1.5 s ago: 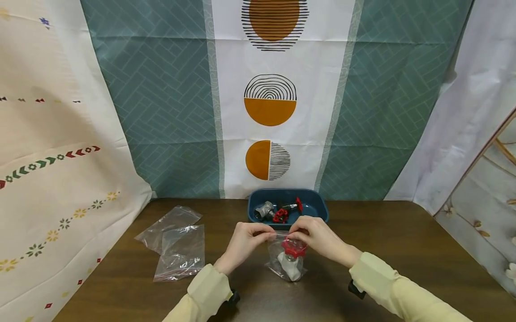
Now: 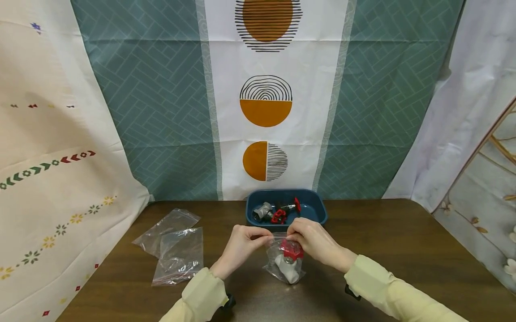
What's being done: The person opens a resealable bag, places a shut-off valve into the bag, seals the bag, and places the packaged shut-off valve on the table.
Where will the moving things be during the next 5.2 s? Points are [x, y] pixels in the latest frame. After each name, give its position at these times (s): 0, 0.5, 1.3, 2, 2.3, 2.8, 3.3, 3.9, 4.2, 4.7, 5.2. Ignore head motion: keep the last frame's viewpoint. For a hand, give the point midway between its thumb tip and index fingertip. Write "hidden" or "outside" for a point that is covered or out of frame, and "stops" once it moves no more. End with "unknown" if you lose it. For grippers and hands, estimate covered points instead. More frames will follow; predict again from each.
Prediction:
right hand: [285, 240] [286, 239] [289, 238] [289, 238] [289, 239] [288, 237] [292, 237] [294, 239] [295, 238] [300, 235] [303, 237]

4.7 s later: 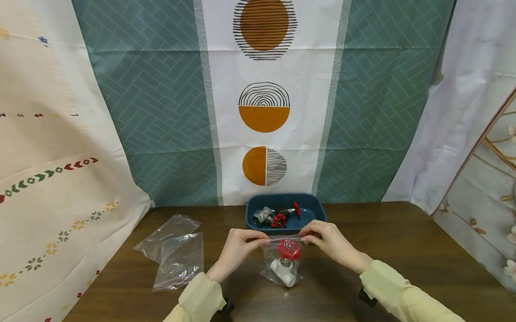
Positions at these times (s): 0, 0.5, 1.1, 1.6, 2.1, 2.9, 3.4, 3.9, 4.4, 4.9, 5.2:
clear zip bag containing a white valve with red handwheel: [283, 261] [283, 261] [282, 259] [282, 260] [282, 261] [283, 255] [285, 245] [287, 246] [287, 249] [284, 236] [281, 232]
left hand: [267, 241] [267, 241] [269, 239] [270, 237] [272, 235] [275, 240] [278, 257] [278, 259] [278, 262] [276, 250] [274, 246]
right hand: [299, 239] [302, 240] [294, 239] [285, 247] [284, 250] [286, 249] [287, 238] [290, 239] [288, 237] [294, 219] [289, 226]

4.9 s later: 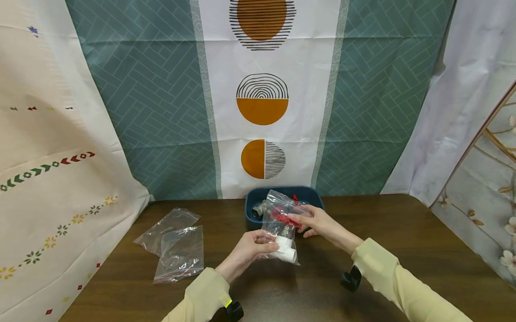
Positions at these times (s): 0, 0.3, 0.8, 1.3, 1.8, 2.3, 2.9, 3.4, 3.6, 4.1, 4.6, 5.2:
clear zip bag containing a white valve with red handwheel: [282, 229] [280, 224] [282, 231] [289, 230] [302, 234] [319, 237] [340, 240] [350, 243] [354, 245] [362, 247] [365, 249] [366, 251]
left hand: [275, 242] [273, 238] [278, 245] [276, 244] [249, 229] [222, 226] [197, 242] [188, 246] [180, 243] [179, 246] [177, 248] [176, 240]
right hand: [292, 211] [288, 219] [283, 221] [290, 220] [302, 223] [319, 225] [340, 231] [352, 233] [354, 235] [362, 238] [365, 241] [366, 242]

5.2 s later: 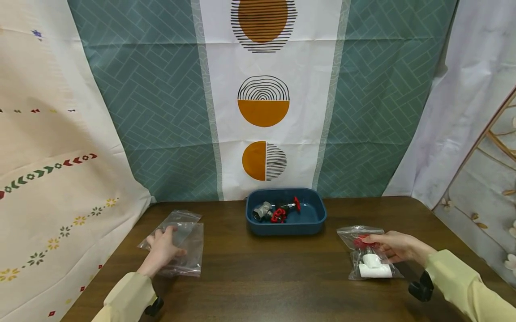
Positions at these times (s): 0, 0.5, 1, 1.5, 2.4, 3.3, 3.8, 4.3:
empty clear zip bag: [178, 249] [184, 243] [198, 227] [219, 217] [231, 215] [242, 217] [256, 215] [266, 219]
left hand: [177, 242] [180, 232] [188, 216] [209, 207] [223, 205] [234, 206] [246, 205] [257, 208]
right hand: [368, 244] [367, 245] [366, 244] [368, 245] [375, 241] [377, 231] [355, 214] [323, 216]

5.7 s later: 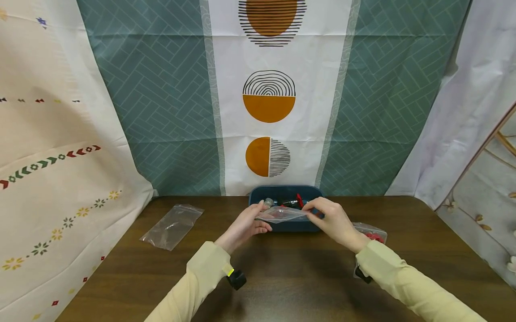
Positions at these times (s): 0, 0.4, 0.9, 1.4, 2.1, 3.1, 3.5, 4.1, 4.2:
empty clear zip bag: [281, 215] [285, 208] [286, 207] [282, 216] [279, 218] [280, 222] [289, 228] [295, 229] [294, 230]
left hand: [264, 205] [258, 200] [258, 198] [273, 215] [271, 220] [272, 237] [270, 242] [275, 224] [275, 221]
right hand: [303, 214] [305, 209] [305, 208] [297, 218] [296, 220] [282, 205] [285, 202] [290, 200] [289, 199]

